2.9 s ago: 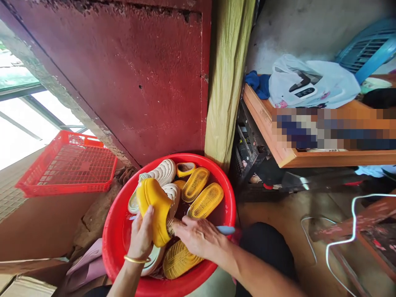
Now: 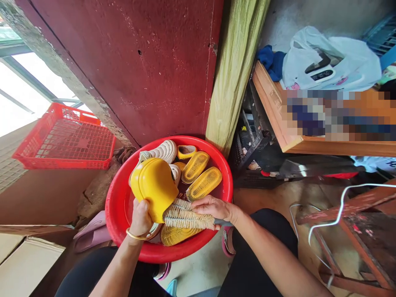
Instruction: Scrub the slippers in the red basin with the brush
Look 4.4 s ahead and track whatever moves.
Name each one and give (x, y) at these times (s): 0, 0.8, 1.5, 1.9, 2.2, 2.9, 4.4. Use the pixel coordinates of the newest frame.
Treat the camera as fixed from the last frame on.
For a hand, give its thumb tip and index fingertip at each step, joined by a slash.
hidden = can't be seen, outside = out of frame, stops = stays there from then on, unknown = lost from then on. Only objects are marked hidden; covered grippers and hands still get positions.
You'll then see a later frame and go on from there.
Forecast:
scrub brush with blue handle: (195, 219) (194, 205) (189, 208) (201, 210) (221, 210) (199, 197) (208, 210)
small yellow clog: (155, 189) (165, 184) (159, 183) (173, 185) (195, 190) (154, 183) (179, 184)
left hand: (147, 196)/(156, 188) (160, 189)/(169, 187) (148, 188)/(163, 182) (176, 192)/(175, 188) (197, 202)/(189, 184) (141, 181)/(160, 176) (181, 189)/(179, 184)
right hand: (194, 215)/(191, 219) (189, 201)/(188, 204) (183, 204)/(190, 212) (193, 212)/(196, 217) (206, 211)/(204, 217) (202, 197)/(203, 204) (194, 211)/(193, 215)

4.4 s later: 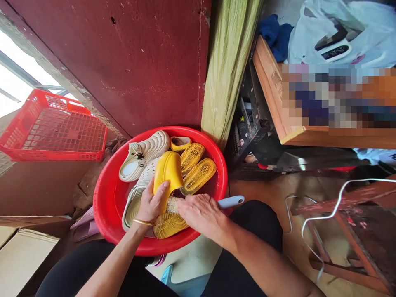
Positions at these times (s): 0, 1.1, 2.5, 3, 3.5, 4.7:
scrub brush with blue handle: (198, 205) (190, 194) (192, 193) (189, 197) (195, 204) (201, 181)
small yellow clog: (168, 178) (160, 177) hidden (162, 174) (172, 181) (123, 173)
left hand: (168, 183)/(168, 178) (149, 179)/(163, 178) unknown
right hand: (182, 206)/(182, 210) (182, 191)/(182, 196) (178, 187)/(179, 190) (176, 187)/(175, 192) (182, 198)/(184, 205) (197, 181)/(198, 184)

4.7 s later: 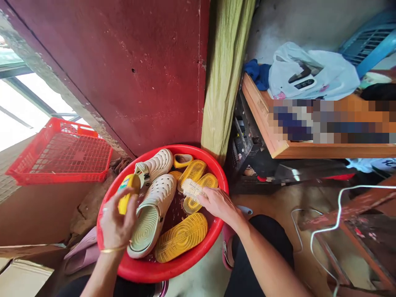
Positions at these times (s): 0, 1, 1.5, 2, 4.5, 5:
small yellow clog: (128, 193) (122, 208) stops
yellow slipper with teal insole: (181, 237) (188, 232) (185, 228) (165, 209) (185, 208) (184, 207)
left hand: (138, 201)/(136, 193) (181, 248)/(185, 222) (178, 246)/(185, 219) (169, 208)/(177, 202) (179, 221)/(181, 209) (178, 221)/(181, 209)
right hand: (200, 196)/(201, 199) (205, 200)/(204, 191) (209, 202)/(203, 186) (202, 192)/(201, 178) (212, 198)/(203, 192) (210, 199)/(202, 190)

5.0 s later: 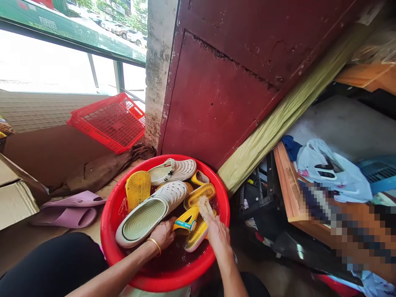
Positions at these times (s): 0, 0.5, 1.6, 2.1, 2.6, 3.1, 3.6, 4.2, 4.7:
scrub brush with blue handle: (212, 221) (209, 220) (207, 212) (213, 215) (207, 209) (204, 212) (185, 228) (195, 227) (212, 222)
yellow slipper with teal insole: (184, 222) (180, 227) (182, 224) (186, 227) (180, 214) (183, 214) (173, 182) (168, 176) (152, 185)
left hand: (171, 232)/(177, 222) (176, 225)/(179, 219) (182, 219)/(185, 225) (183, 221)/(186, 225) (179, 216)/(179, 224) (186, 214)/(186, 212) (173, 193)/(170, 183) (165, 181)/(163, 174) (150, 181)/(140, 177)
right hand: (212, 229)/(206, 215) (211, 226)/(205, 214) (204, 221)/(200, 208) (212, 221)/(209, 209) (206, 220)/(204, 206) (205, 221)/(202, 207) (190, 237)/(183, 221) (197, 237)/(190, 222) (212, 226)/(209, 213)

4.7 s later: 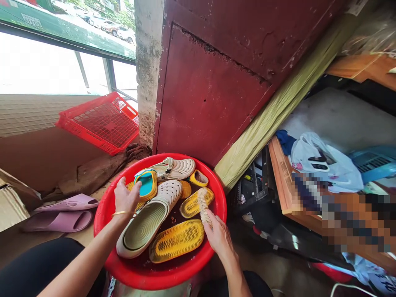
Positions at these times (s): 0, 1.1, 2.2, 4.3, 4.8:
scrub brush with blue handle: (209, 218) (215, 210) (206, 214) (185, 252) (187, 231)
yellow slipper with white trim: (177, 240) (187, 227) (183, 220) hidden (188, 212)
left hand: (143, 180)/(133, 177) (182, 240)/(186, 222) (178, 231)/(183, 221) unknown
right hand: (208, 222)/(205, 209) (213, 215)/(212, 204) (206, 219)/(202, 207) (192, 261)/(184, 254) (195, 238)/(187, 223)

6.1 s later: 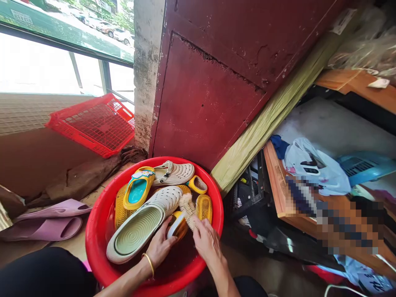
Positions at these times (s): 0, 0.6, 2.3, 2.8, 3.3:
scrub brush with blue handle: (195, 220) (181, 227) (209, 227) (208, 216) (189, 219)
yellow slipper with white trim: (178, 224) (183, 216) (193, 220) (186, 208) (170, 192)
left hand: (178, 237)/(178, 216) (173, 241)/(181, 227) (185, 238)/(183, 224) (187, 230)/(182, 205) (183, 216)/(180, 202)
right hand: (196, 233)/(191, 220) (187, 238)/(179, 223) (208, 217)/(208, 207) (202, 224)/(204, 207) (190, 239)/(188, 219)

